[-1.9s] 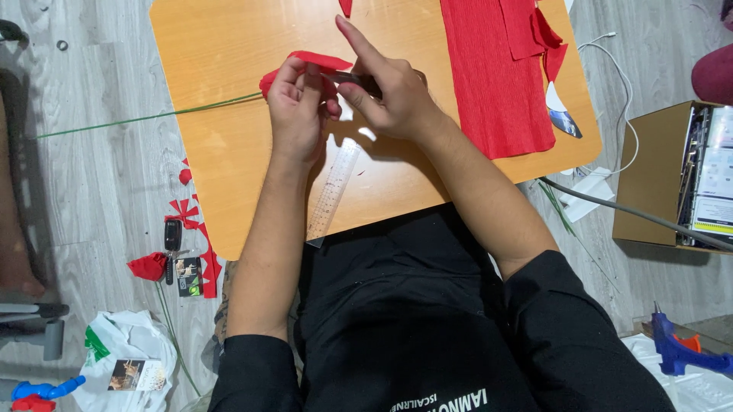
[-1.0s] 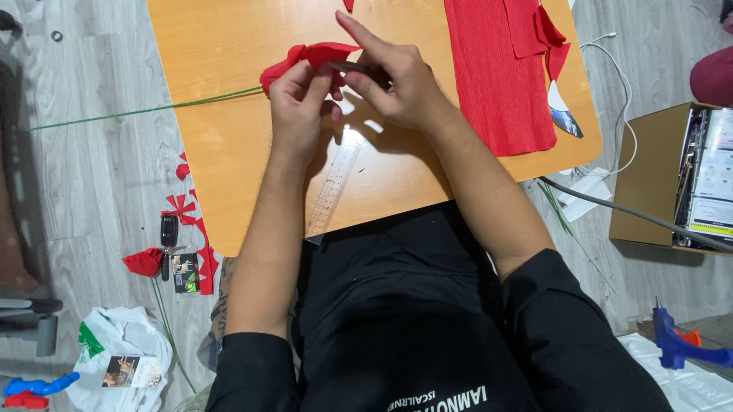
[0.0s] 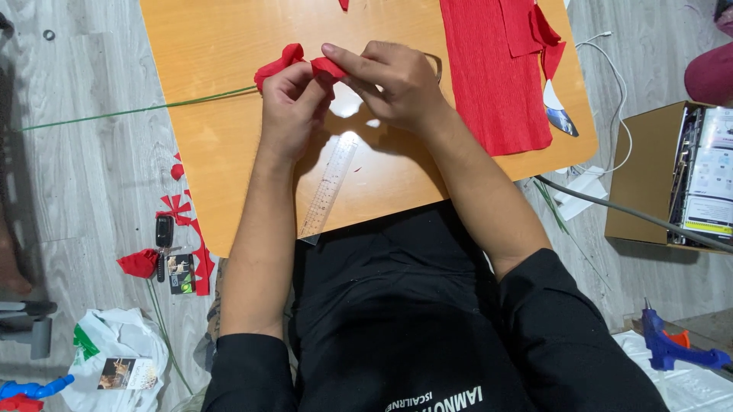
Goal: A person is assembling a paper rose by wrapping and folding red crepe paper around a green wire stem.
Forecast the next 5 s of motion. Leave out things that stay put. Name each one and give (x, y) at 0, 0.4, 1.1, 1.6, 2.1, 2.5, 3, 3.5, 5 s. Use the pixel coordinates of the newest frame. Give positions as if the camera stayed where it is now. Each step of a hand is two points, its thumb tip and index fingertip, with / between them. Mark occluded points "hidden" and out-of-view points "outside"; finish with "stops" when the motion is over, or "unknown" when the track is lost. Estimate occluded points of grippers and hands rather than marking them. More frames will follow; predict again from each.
red crepe paper petal: (326, 69) (312, 52) (291, 35) (331, 64) (312, 49) (332, 61) (299, 40) (305, 43) (310, 47)
metal scissors with brass handles: (379, 82) (379, 72) (391, 58) (381, 85) (385, 67) (384, 78) (382, 54) (375, 73) (377, 76)
left hand: (326, 75)/(335, 75) (310, 64)/(318, 67) (294, 57)/(306, 59) (326, 75)/(339, 71) (310, 63)/(320, 65) (328, 72)/(337, 72) (300, 58)/(310, 59) (308, 65)/(310, 49) (297, 57)/(291, 45)
right hand: (338, 75)/(325, 52) (347, 75)/(367, 14) (361, 59)/(381, 8) (340, 75)/(332, 46) (351, 69)/(371, 9) (345, 65)/(339, 41) (354, 44)/(358, 44) (347, 72)/(354, 64) (373, 44)/(373, 44)

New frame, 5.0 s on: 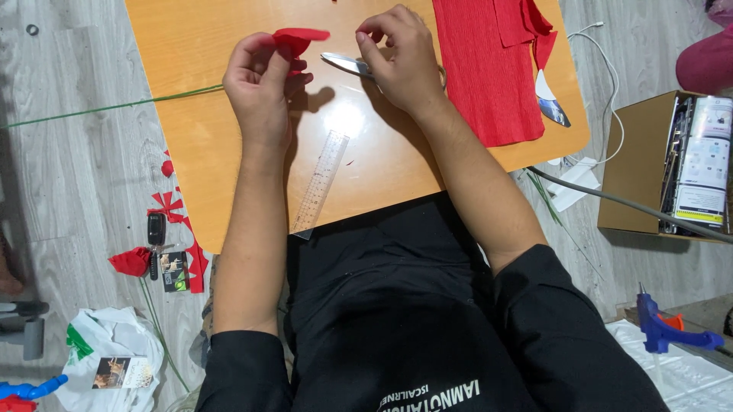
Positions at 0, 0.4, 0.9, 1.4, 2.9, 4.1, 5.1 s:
red crepe paper petal: (298, 39) (298, 34) (303, 30) (327, 41) (325, 67) (323, 67) (322, 47)
left hand: (284, 49)/(278, 36) (284, 47)/(278, 36) (291, 51)/(284, 32) (326, 62)/(319, 47) (327, 75)/(330, 58) (324, 76)/(326, 60) (316, 67)/(307, 51)
right hand: (363, 35)/(363, 35) (360, 38)/(360, 38) (349, 42)/(349, 32) (329, 56)/(324, 51) (337, 63)/(338, 59) (340, 65)/(345, 62) (330, 63)/(333, 54)

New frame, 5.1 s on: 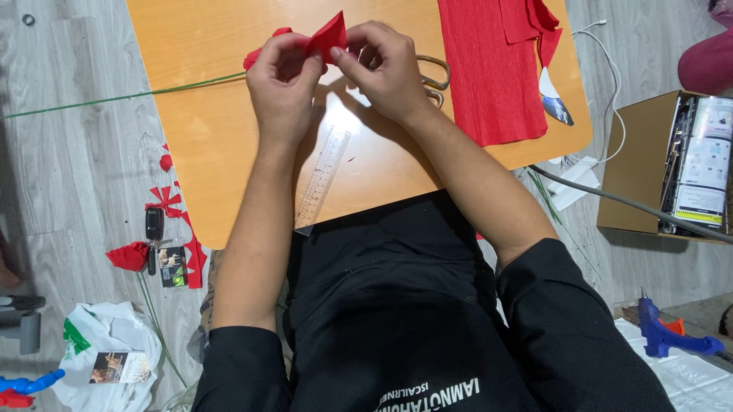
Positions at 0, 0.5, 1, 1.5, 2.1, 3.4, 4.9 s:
red crepe paper petal: (328, 38) (309, 34) (298, 29) (325, 49) (316, 42) (327, 46) (335, 46)
metal scissors with brass handles: (399, 76) (399, 76) (371, 39) (365, 74) (363, 62) (365, 66) (373, 63)
left hand: (320, 59)/(312, 42) (303, 48)/(296, 29) (296, 47)/(289, 23) (311, 57)/(300, 21) (306, 49)/(308, 29) (315, 55)/(317, 41) (320, 56)/(323, 38)
right hand: (336, 55)/(338, 45) (335, 57)/(349, 23) (357, 37)/(367, 27) (338, 67)/outside (336, 67)/(353, 1) (330, 65)/(330, 15) (332, 52)/(328, 41)

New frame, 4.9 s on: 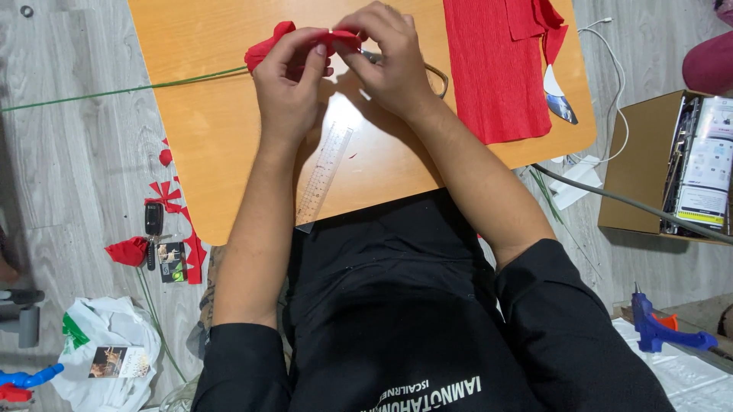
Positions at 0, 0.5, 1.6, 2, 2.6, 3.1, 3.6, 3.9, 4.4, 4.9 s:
red crepe paper petal: (340, 40) (344, 43) (351, 44) (326, 25) (326, 18) (327, 25) (332, 26) (335, 26) (334, 29) (342, 40)
left hand: (325, 50)/(328, 32) (330, 50)/(325, 29) (324, 62)/(336, 39) (311, 40)/(308, 22) (312, 43)/(311, 31) (332, 52)/(326, 36) (326, 48)/(327, 37) (332, 51)/(328, 38) (323, 48)/(320, 34) (323, 53)/(328, 37)
right hand: (337, 47)/(333, 35) (334, 44)/(344, 41) (338, 43)/(345, 42) (335, 48)/(347, 17) (336, 51)/(335, 38) (339, 50)/(337, 40) (343, 46)/(339, 31) (343, 48)/(341, 33) (339, 50)/(347, 15) (338, 53)/(344, 24)

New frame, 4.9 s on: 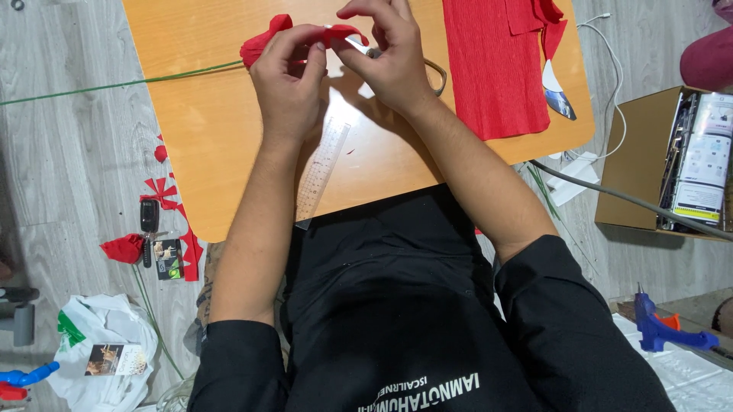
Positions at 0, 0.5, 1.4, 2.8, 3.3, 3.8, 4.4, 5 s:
red crepe paper petal: (340, 34) (345, 41) (343, 41) (343, 43) (345, 41) (350, 36) (309, 13) (324, 18)
left hand: (321, 47)/(325, 31) (325, 50)/(332, 36) (322, 53)/(329, 36) (323, 47)/(329, 34) (327, 45)/(329, 33) (327, 49)/(332, 37) (299, 30)/(297, 18) (326, 42)/(324, 27)
right hand: (336, 48)/(342, 17) (334, 43)/(343, 32) (337, 43)/(347, 33) (336, 46)/(344, 36) (337, 44)/(348, 33) (341, 39)/(349, 31) (338, 33)/(357, 22) (342, 39)/(339, 25)

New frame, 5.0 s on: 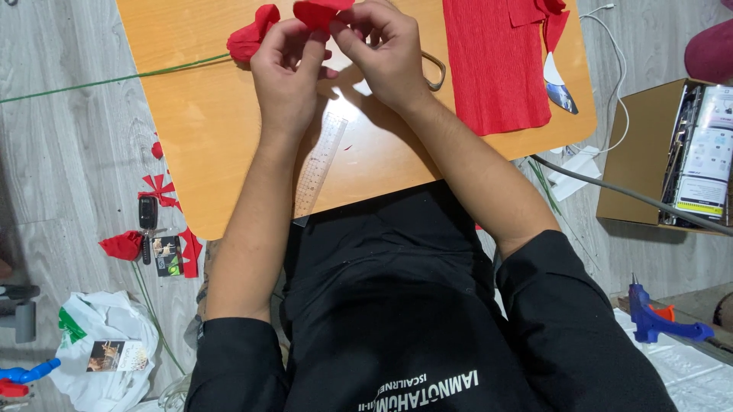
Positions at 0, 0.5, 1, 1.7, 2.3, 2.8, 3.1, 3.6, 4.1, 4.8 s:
red crepe paper petal: (320, 13) (299, 10) (286, 8) (312, 21) (323, 31) (312, 20) (308, 16) (306, 17) (326, 28) (320, 24)
metal scissors with brass handles: (373, 48) (367, 45) (372, 38) (360, 41) (365, 52) (366, 33) (365, 47) (362, 49) (361, 50) (359, 34)
left hand: (322, 37)/(320, 22) (294, 31)/(291, 10) (287, 30)/(287, 11) (303, 36)/(299, 26) (314, 37)/(314, 28) (299, 31)/(298, 21) (295, 28)/(295, 17) (295, 28)/(301, 21) (311, 32)/(318, 38) (309, 35)/(313, 44)
right hand: (338, 34)/(334, 20) (348, 41)/(364, 36) (345, 44)/outside (334, 29)/outside (330, 39)/(321, 3) (340, 35)/outside (331, 50)/outside (327, 51)/outside (328, 49)/outside (338, 34)/(335, 2)

